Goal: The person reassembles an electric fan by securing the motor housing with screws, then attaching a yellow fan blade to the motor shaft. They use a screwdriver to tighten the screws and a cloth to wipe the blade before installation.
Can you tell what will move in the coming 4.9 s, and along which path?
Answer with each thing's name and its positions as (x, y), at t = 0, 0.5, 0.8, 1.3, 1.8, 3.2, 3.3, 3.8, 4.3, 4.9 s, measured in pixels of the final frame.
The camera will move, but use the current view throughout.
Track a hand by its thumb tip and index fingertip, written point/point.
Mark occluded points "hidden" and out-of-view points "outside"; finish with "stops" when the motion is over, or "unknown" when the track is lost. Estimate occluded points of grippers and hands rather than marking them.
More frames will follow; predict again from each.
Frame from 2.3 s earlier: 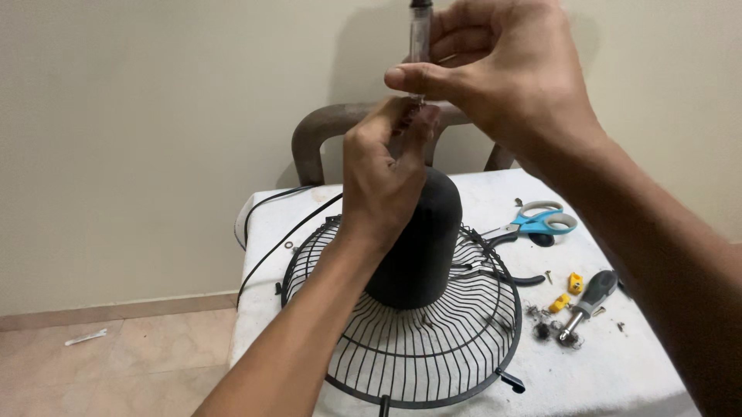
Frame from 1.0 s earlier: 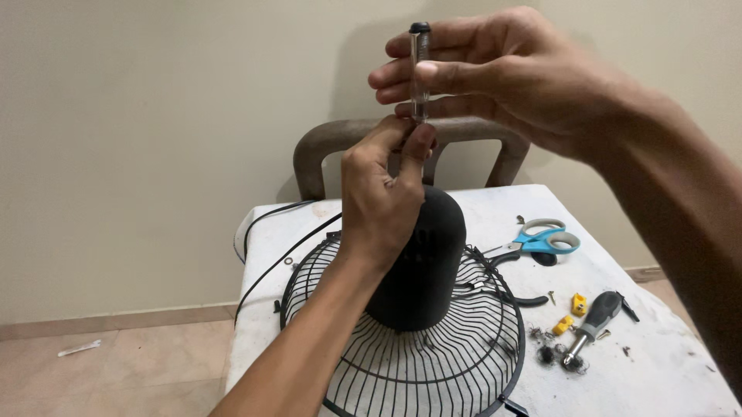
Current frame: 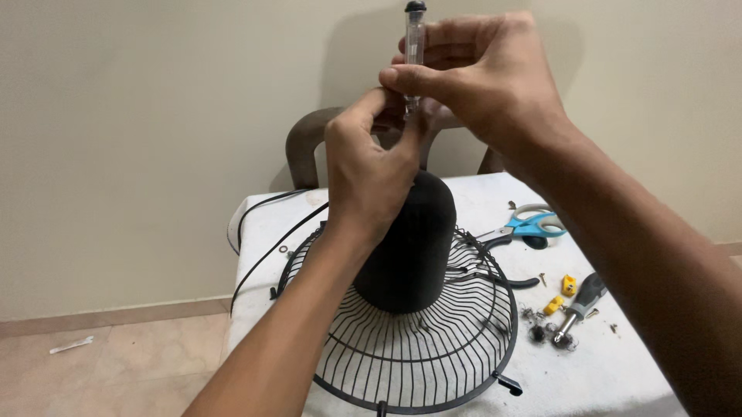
clear-handled screwdriver: (413, 79) (408, 85) (405, 77) (411, 81) (415, 80) (410, 107) (404, 103) (409, 105) (407, 96) (400, 99)
small silver housing screw: hidden hidden hidden hidden hidden (426, 199) (422, 193) (423, 194) (405, 178) (409, 180)
left hand: (431, 105)/(428, 114) (424, 103)/(422, 122) (424, 100)/(423, 123) (426, 105)/(425, 130) (413, 103)/(424, 134) (408, 115)/(425, 158) (407, 114)/(425, 159) (411, 112)/(425, 165) (392, 134)/(409, 165) (412, 150)/(422, 168)
right hand: (403, 79)/(416, 49) (421, 54)/(382, 37) (421, 61)/(382, 39) (414, 66)/(389, 50) (397, 68)/(407, 40) outside/(431, 42) (388, 8)/(427, 38) (377, 8)/(426, 46) outside/(439, 36) outside/(420, 52)

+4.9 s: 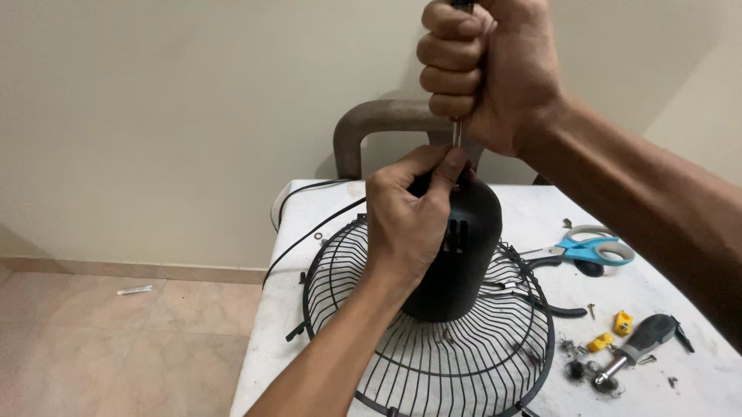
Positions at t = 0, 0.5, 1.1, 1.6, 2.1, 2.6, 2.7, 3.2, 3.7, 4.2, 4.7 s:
clear-handled screwdriver: (458, 97) (464, 99) (472, 101) (466, 101) (460, 102) (467, 104) (467, 103) (458, 89) (480, 95) (485, 90) (474, 96)
right hand: outside/(487, 45) outside/(487, 48) outside/(519, 41) outside/(482, 49) outside/(489, 33) outside/(495, 41) outside/(482, 42) outside/(425, 39) (483, 88)/(474, 63) (493, 46)/(463, 41) (471, 59)/(465, 59)

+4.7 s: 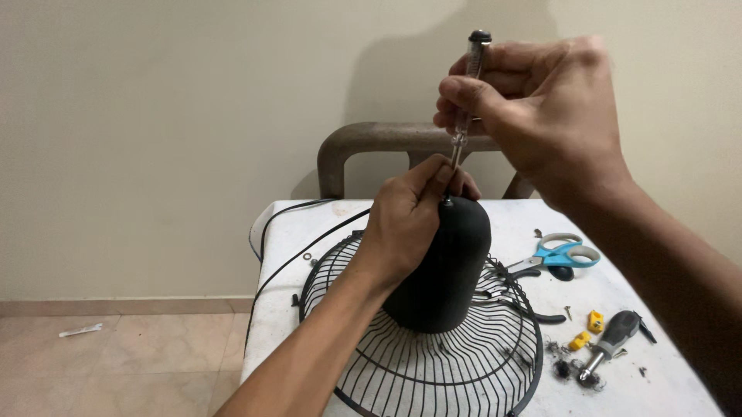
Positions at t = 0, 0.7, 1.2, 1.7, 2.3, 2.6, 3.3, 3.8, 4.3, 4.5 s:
clear-handled screwdriver: (464, 116) (469, 113) (471, 113) (474, 112) (476, 110) (475, 111) (459, 73) (478, 118) (477, 109) (471, 110)
left hand: (449, 166)/(467, 197) (481, 147)/(484, 166) (482, 152)/(485, 172) (475, 157)/(486, 171) (474, 157)/(490, 164) (474, 161)/(492, 170) (467, 162)/(484, 177) (479, 164)/(497, 175) (472, 151)/(484, 158) (468, 151)/(478, 160)
right hand: (462, 83)/(455, 83) (478, 77)/(453, 75) (482, 89)/(458, 74) (475, 87)/(476, 57) (474, 77)/(487, 57) (488, 72)/(449, 62) (458, 72)/(458, 51) (480, 74)/(433, 53) (473, 85)/(458, 85) (469, 91)/(457, 91)

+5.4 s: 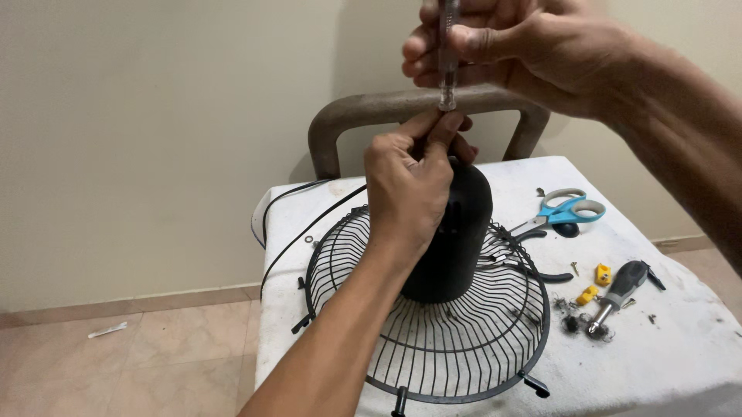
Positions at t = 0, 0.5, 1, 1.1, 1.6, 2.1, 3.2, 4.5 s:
clear-handled screwdriver: (448, 74) (470, 73) (657, 235) (657, 242) (598, 278) (591, 316) stops
black fan motor with wire guard: (430, 278) (430, 278) (431, 278) (430, 279) (429, 280) (424, 277) (440, 166) (417, 208)
left hand: (460, 116)/(475, 127) (464, 130)/(478, 141) (471, 243)/(415, 165) (469, 243)/(419, 169) (464, 241)/(386, 163) (299, 301)/(303, 285) (318, 18)/(311, 31) (321, 178)/(295, 153)
right hand: (450, 37)/(417, 28) (453, 44)/(463, 26) (648, 194)/(645, 193) (648, 204)/(648, 203) (569, 243)/(590, 235) (508, 236)/(511, 244) (578, 152)/(528, 244) (528, 228)/(543, 248)

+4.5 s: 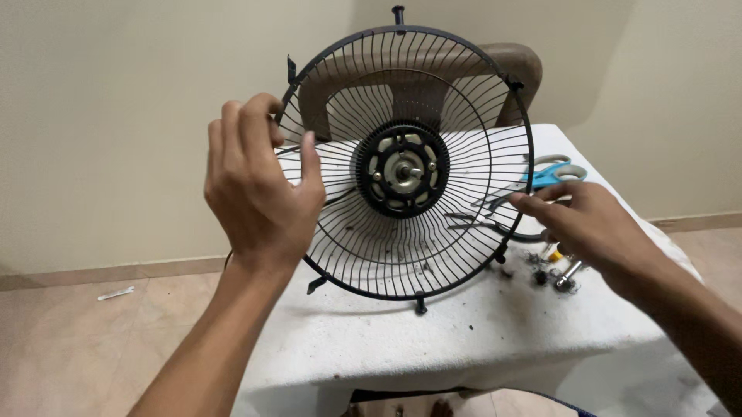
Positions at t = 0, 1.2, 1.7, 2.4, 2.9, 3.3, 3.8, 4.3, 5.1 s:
black fan motor with wire guard: (402, 167) (409, 177) (415, 176) hidden hidden hidden hidden hidden hidden
left hand: (308, 134)/(281, 105) (346, 132)/(341, 167) (345, 129)/(342, 163) (362, 143)/(322, 88) (389, 276)/(377, 238) (479, 335)/(481, 310) outside/(540, 406) outside outside
right hand: (515, 193)/(530, 215) (446, 175)/(458, 186) (446, 179)/(466, 191) (464, 246)/(470, 302) (504, 389)/outside outside (629, 379)/(623, 391) (732, 325)/(729, 327) outside

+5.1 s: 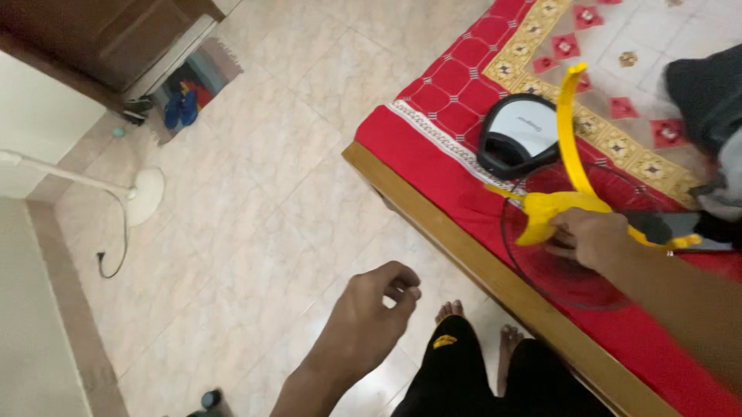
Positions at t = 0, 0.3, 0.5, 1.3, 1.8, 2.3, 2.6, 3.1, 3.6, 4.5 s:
yellow three-wing fan blade: (540, 207) (513, 260) (549, 300) (492, 295) (494, 296) (470, 328) (536, 379) (549, 311) (560, 287) (231, 111)
white cloth with blue trim: (155, 205) (155, 205) (155, 205) (155, 205) (155, 205) (337, 266) (329, 284) (325, 282) (317, 287) (325, 285)
left hand: (417, 295)/(417, 289) (408, 283)/(394, 285) (416, 270)/(412, 285) (409, 267)/(428, 268) (416, 259)/(437, 263) (407, 276)/(398, 287) (437, 304)/(423, 287) (494, 250)/(459, 288) (515, 225)/(468, 259) (328, 4)/(326, 101)
right hand: (559, 222)/(561, 219) (486, 273)/(484, 266) (465, 298)/(454, 286) (508, 289)/(476, 306) (521, 272)/(509, 271) (541, 327)/(522, 299) (498, 308)/(485, 283) (492, 270)/(471, 249) (502, 267)/(486, 264) (532, 262)/(508, 254)

